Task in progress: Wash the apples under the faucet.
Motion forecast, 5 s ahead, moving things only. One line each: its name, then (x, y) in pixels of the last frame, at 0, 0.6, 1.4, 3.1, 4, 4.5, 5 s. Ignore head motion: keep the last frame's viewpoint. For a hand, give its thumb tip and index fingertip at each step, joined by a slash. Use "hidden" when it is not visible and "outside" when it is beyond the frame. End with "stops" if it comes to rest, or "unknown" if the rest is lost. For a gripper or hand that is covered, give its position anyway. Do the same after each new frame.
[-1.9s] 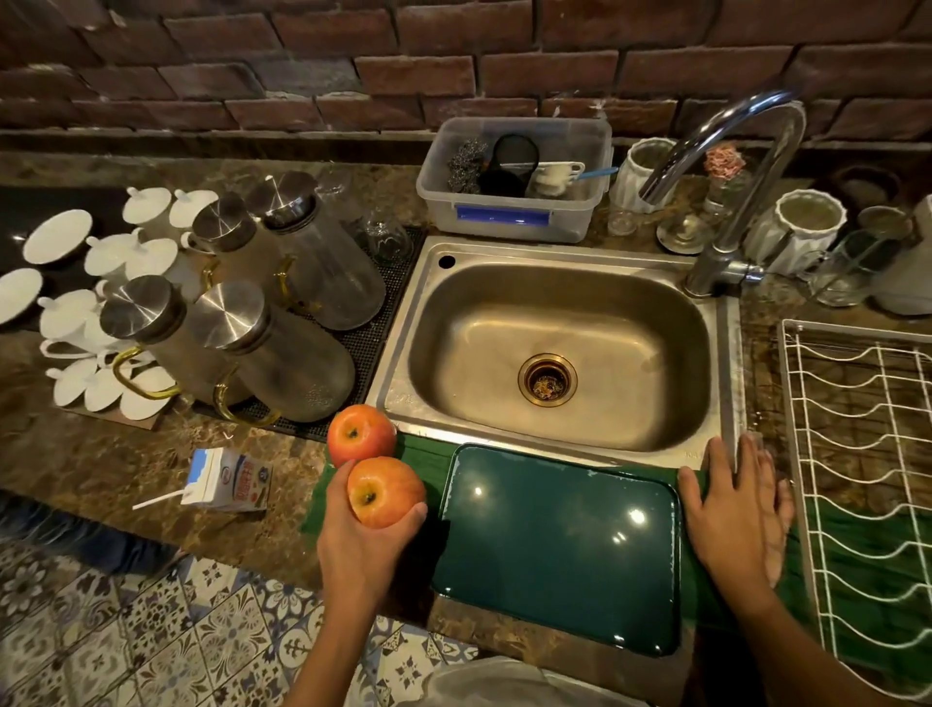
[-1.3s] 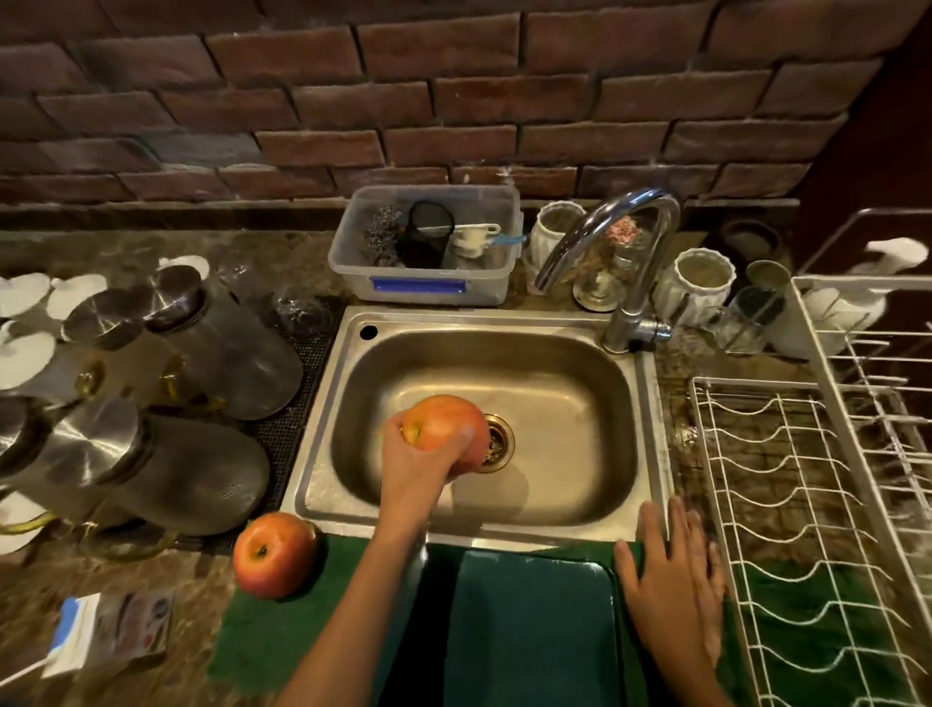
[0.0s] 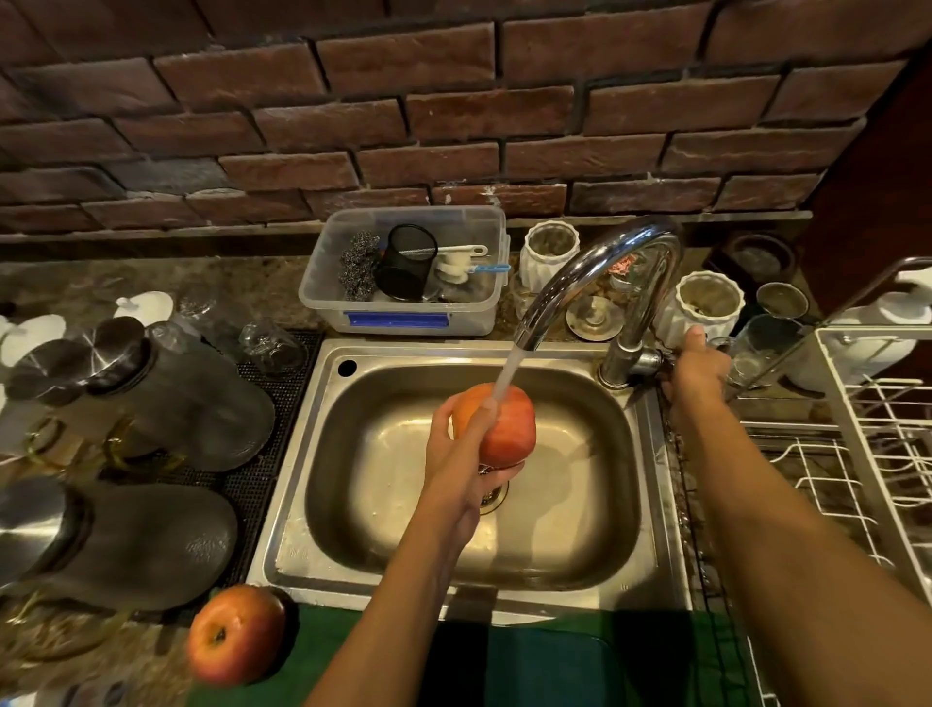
red-yellow apple: (495, 424) (496, 424) (491, 425) (494, 406) (486, 401) (484, 404) (475, 404)
left hand: (502, 402)/(477, 389) (508, 406)/(481, 375) (496, 396)/(489, 380) (495, 362)/(491, 348) (491, 376)/(487, 364) (509, 391)/(465, 359) (486, 377)/(471, 363)
right hand: (696, 327)/(689, 351) (509, 389)/(494, 382) (501, 387)/(482, 388) (494, 368)/(482, 378) (501, 368)/(496, 355) (500, 386)/(490, 383) (507, 380)/(498, 366)

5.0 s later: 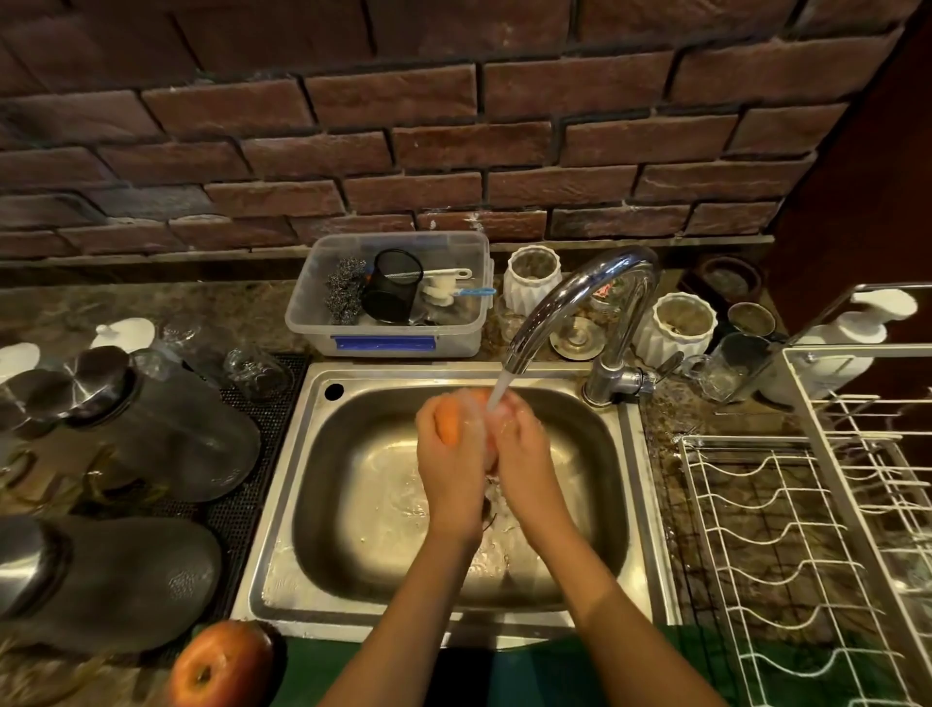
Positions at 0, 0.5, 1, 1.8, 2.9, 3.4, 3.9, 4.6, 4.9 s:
red-yellow apple: (466, 426) (466, 440) (452, 486) (422, 666) outside stops
red apple: (223, 666) (223, 666) (223, 666) (223, 666) (227, 652) (244, 628) (442, 482) (475, 432) (480, 448)
left hand: (476, 399)/(461, 386) (454, 413)/(459, 411) (430, 461)/(425, 458) (437, 687)/(401, 623) (270, 656)/(209, 629) (284, 640)/(228, 612) (435, 443)/(420, 443) (503, 443)/(478, 396) (486, 411)/(490, 409)
right hand: (496, 402)/(487, 388) (475, 467)/(488, 402) (597, 599)/(616, 548) (601, 608)/(620, 559) (601, 603)/(620, 556) (606, 604)/(620, 560) (602, 591)/(609, 559) (481, 409)/(472, 410) (502, 420)/(491, 407)

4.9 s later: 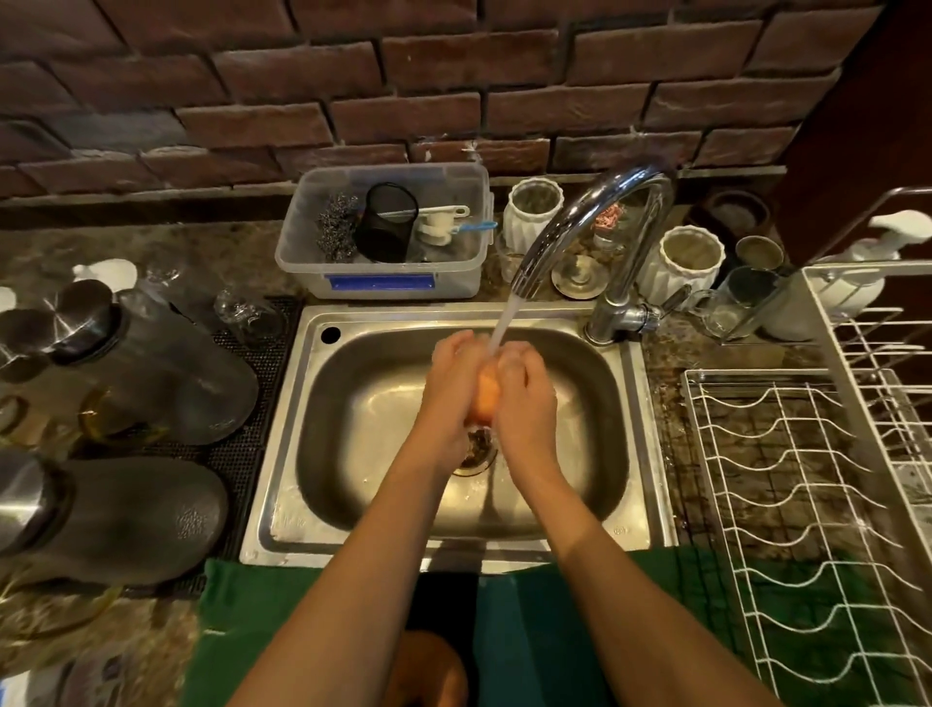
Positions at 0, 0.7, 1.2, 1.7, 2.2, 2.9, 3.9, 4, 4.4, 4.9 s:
red apple: (484, 385) (491, 378) (490, 386) (486, 369) (489, 364) (491, 365) (479, 387) (479, 392) (477, 421) (517, 560)
left hand: (491, 345)/(494, 344) (471, 330)/(491, 325) (486, 351)/(494, 334) (476, 333)/(491, 339) (467, 326)/(475, 309) (484, 332)/(493, 319) (469, 353)/(470, 351) (471, 358)/(469, 353) (467, 392)/(464, 386) (526, 534)/(518, 513)
right hand: (508, 354)/(495, 343) (494, 336)/(481, 337) (483, 342)/(463, 358) (484, 334)/(475, 324) (490, 328)/(478, 341) (490, 334)/(480, 337) (608, 509)/(616, 470) (620, 534)/(637, 491) (623, 549)/(639, 503) (623, 550)/(640, 509)

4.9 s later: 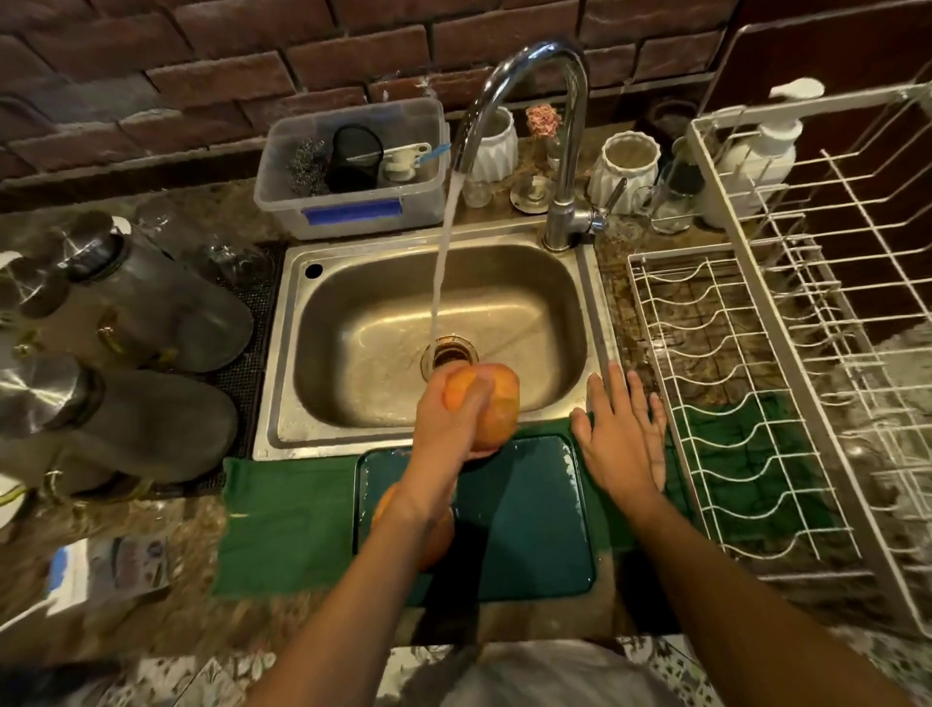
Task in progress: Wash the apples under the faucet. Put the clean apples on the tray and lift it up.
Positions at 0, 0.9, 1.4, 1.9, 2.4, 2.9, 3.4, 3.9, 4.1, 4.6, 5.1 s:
red apple: (482, 405) (520, 508) stops
chrome faucet handle: (612, 201) (612, 201) (612, 201) (612, 201) (612, 201) (613, 193) (610, 194) (601, 192) (598, 191) (592, 210) (592, 210)
left hand: (484, 374)/(478, 364) (552, 548)/(541, 480) (420, 387)/(400, 350) (382, 416)/(374, 416) (378, 412)/(378, 419) (376, 415)/(370, 421) (376, 416)/(371, 424) (375, 415)/(372, 426) (376, 416)/(372, 419) (354, 438)/(341, 429) (378, 504)/(346, 490)
right hand: (581, 410)/(597, 380) (583, 410)/(597, 378) (584, 409)/(598, 378) (583, 409)/(600, 381) (569, 327)/(582, 314) (625, 181)/(601, 204) (624, 175)/(593, 188) (612, 174)/(590, 188) (603, 187)/(586, 204) (575, 310)/(563, 313) (541, 487)/(564, 471)

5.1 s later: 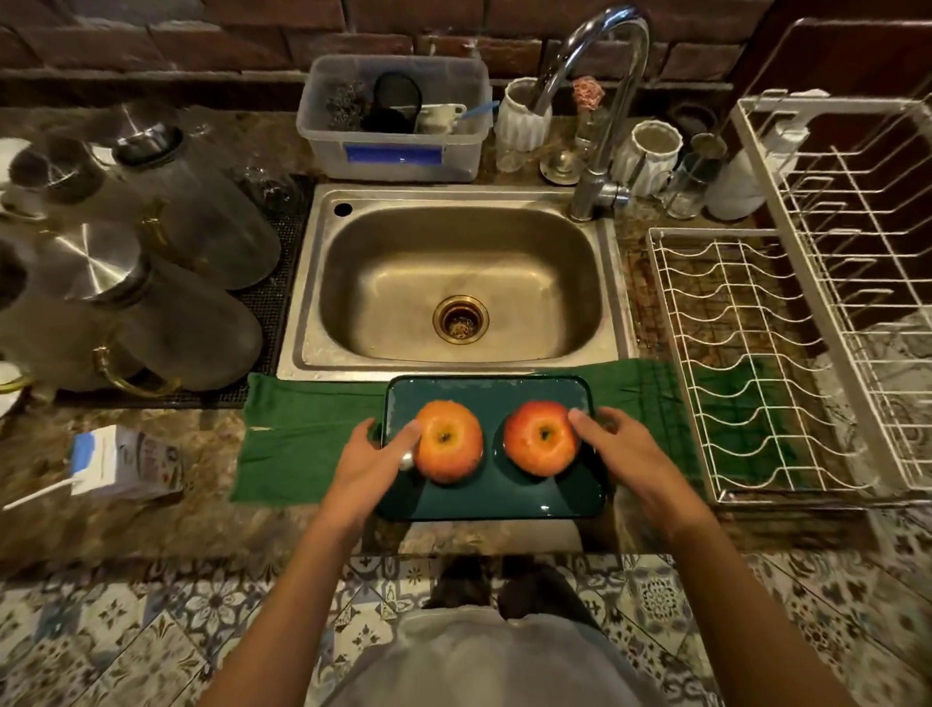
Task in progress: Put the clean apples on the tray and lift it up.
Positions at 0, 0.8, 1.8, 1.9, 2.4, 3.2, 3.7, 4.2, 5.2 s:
red-yellow apple: (447, 442) (445, 440) (428, 220) (424, 178) outside outside outside (916, 108) (931, 139)
red apple: (542, 439) (542, 438) (571, 219) (578, 179) outside outside outside outside outside
dark green tray: (492, 448) (493, 448) (500, 254) (501, 217) (523, 30) (576, 30) (812, 69) outside outside
left hand: (415, 419)/(373, 414) (434, 434)/(393, 425) (397, 186)/(364, 216) (391, 133)/(371, 195) outside outside outside/(642, 26) outside/(790, 135) outside/(827, 157)
right hand: (569, 413)/(583, 408) (556, 432)/(593, 414) (601, 185)/(611, 224) (616, 139)/(618, 193) outside outside outside outside outside

